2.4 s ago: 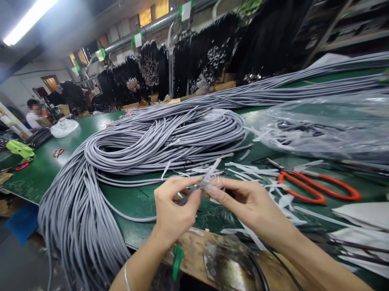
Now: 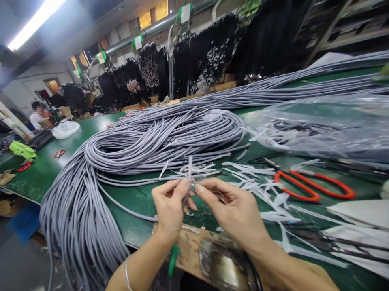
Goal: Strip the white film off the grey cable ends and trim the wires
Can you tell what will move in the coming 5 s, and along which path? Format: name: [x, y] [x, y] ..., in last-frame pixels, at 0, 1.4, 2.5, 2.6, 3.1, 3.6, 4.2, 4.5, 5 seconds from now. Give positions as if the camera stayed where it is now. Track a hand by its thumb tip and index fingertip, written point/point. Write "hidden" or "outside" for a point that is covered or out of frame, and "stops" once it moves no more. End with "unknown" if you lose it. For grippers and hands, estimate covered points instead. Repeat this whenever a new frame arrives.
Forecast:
grey cable: [187, 195] [193, 193] [188, 196] [192, 190] [195, 199] [197, 196] [197, 196] [194, 199] [197, 195]
white film strip: [190, 169] [203, 171] [198, 170] [202, 170] [229, 201] [211, 195] [210, 196] [232, 199] [213, 193]
left hand: [192, 177]/[196, 188] [202, 190]/[204, 182] [184, 186]/[174, 179] [200, 194]/[190, 191] [193, 196]/[197, 202] [191, 194]/[202, 199] [191, 193]/[197, 198] [195, 195]/[198, 197] [190, 193]/[197, 200]
right hand: [195, 186]/[196, 196] [202, 186]/[211, 176] [190, 187]/[193, 196] [193, 185]/[195, 194] [243, 168]/[245, 171] [226, 192]/[214, 200] [217, 187]/[215, 197] [203, 183]/[208, 194] [229, 190]/[219, 193]

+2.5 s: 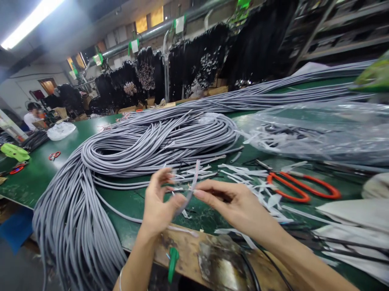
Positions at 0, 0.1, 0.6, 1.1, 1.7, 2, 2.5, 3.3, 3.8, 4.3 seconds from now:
grey cable: [187, 199] [191, 193] [194, 202] [196, 199] [196, 199] [193, 202] [196, 198] [188, 196] [205, 202] [191, 201]
white film strip: [196, 173] [200, 172] [227, 204] [210, 198] [209, 199] [230, 201] [212, 196] hidden hidden [212, 192]
left hand: [183, 190]/[173, 182] [200, 197]/[189, 194] [192, 199]/[197, 205] [190, 197]/[200, 201] [190, 196]/[196, 201] [194, 198]/[196, 200] [189, 196]/[196, 203] [189, 196]/[188, 195] [196, 202]/[212, 207] [194, 203]/[184, 216]
right hand: [189, 190]/[192, 199] [192, 188]/[194, 197] [241, 171]/[242, 174] [225, 195]/[213, 203] [216, 190]/[214, 201] [202, 186]/[206, 197] [227, 193]/[218, 197] [203, 187]/[201, 195] [213, 181]/[210, 189] unknown

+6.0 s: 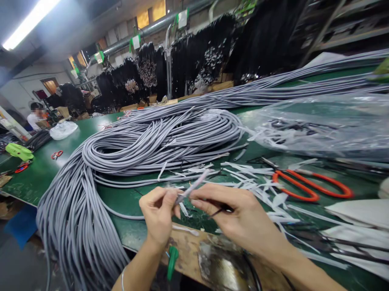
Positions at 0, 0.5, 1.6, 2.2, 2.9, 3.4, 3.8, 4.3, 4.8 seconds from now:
grey cable: [181, 198] [165, 195] [207, 186] [201, 180] [202, 182] [201, 183] [205, 185] [206, 191] [209, 203]
thin black stick tool: [218, 212] [200, 214] hidden hidden hidden hidden hidden hidden hidden
white film strip: [199, 180] [169, 168] [215, 177] [205, 174] [205, 176] [205, 177] [208, 180] [212, 188] [219, 204]
left hand: [176, 187]/[183, 197] [153, 172]/[154, 183] [226, 192]/[220, 179] [211, 178]/[214, 178] [206, 182]/[216, 182] [202, 183]/[213, 176] [213, 191]/[224, 187] [216, 187]/[211, 204] [212, 198]/[208, 207]
right hand: [193, 196]/[188, 206] [183, 200]/[177, 210] [220, 176]/[209, 182] [218, 184]/[204, 196] [216, 187]/[201, 199] [217, 186]/[212, 207] [223, 181]/[222, 201] [233, 183]/[211, 182] [233, 192]/[216, 197]

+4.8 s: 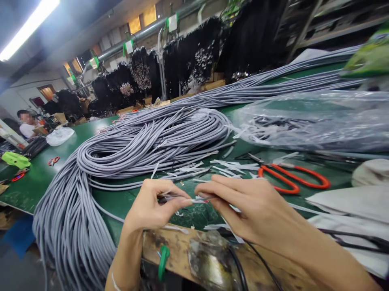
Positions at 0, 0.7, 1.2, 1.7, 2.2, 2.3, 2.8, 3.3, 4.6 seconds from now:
grey cable: [191, 201] [179, 186] [181, 187] [188, 196] [190, 193] [190, 192] [193, 211] [178, 184] [158, 185]
thin black stick tool: hidden [235, 173] [231, 194] [233, 196] [216, 185] [217, 181] hidden hidden hidden
white film strip: [200, 201] [191, 184] [188, 184] [198, 198] [194, 188] [195, 183] [203, 205] [189, 181] [164, 215]
left hand: [193, 196]/[191, 205] [183, 181]/[183, 193] [185, 182]/[184, 200] [190, 193]/[192, 203] [196, 194]/[192, 204] [195, 195]/[190, 206] [203, 213]/[196, 224] [182, 183]/[185, 187] [154, 175]/[170, 183]
right hand: [210, 189]/[198, 195] [205, 171]/[198, 173] [202, 180]/[191, 186] [200, 186]/[196, 194] [194, 185]/[196, 191] [195, 183]/[195, 190] [197, 194]/[191, 197] [184, 180]/[179, 177] unknown

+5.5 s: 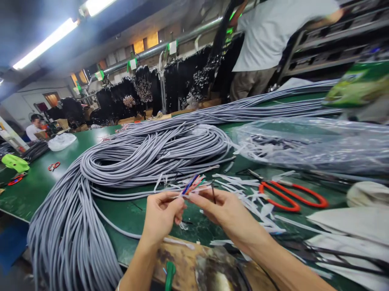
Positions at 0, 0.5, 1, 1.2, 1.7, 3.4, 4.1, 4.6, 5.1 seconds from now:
grey cable: [183, 195] [203, 214] [187, 202] [190, 203] [177, 192] [159, 209] [180, 214] [189, 202] [183, 207]
orange-handled scissors: [283, 192] [283, 192] [283, 192] [283, 192] [283, 192] [220, 195] [217, 221] [221, 199] [217, 199]
thin black stick tool: [213, 193] [233, 198] [218, 191] [223, 195] [214, 197] hidden hidden hidden hidden
white film strip: [199, 209] [212, 201] [203, 211] [222, 213] [197, 204] [171, 222] [192, 252] stops
left hand: [188, 195]/[185, 201] [203, 215]/[215, 219] [193, 200]/[188, 217] [196, 201]/[190, 217] [186, 191]/[181, 205] [166, 200]/[168, 207] [182, 205]/[195, 223] [198, 203]/[197, 201] [198, 202]/[193, 194]
right hand: [187, 190]/[187, 196] [210, 193]/[207, 202] [192, 207]/[181, 192] [186, 202]/[192, 205] [191, 201]/[191, 209] [207, 183]/[215, 184] [187, 213]/[226, 220] [192, 194]/[205, 198] [190, 194]/[207, 201]

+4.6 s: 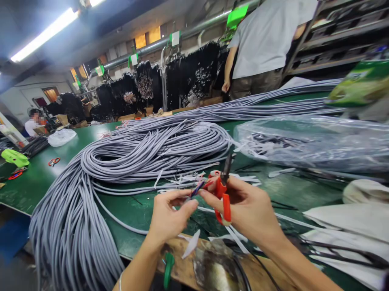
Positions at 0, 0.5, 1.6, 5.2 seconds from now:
grey cable: [189, 196] [184, 202] [182, 204] outside
orange-handled scissors: [222, 192] [219, 193] [208, 195] hidden
left hand: [199, 197]/[197, 196] [198, 197]/[193, 189] [189, 201]/[185, 202] unknown
right hand: [193, 189]/[205, 193] [191, 188]/[207, 195] [184, 191]/[200, 199] [214, 202]/[217, 202]

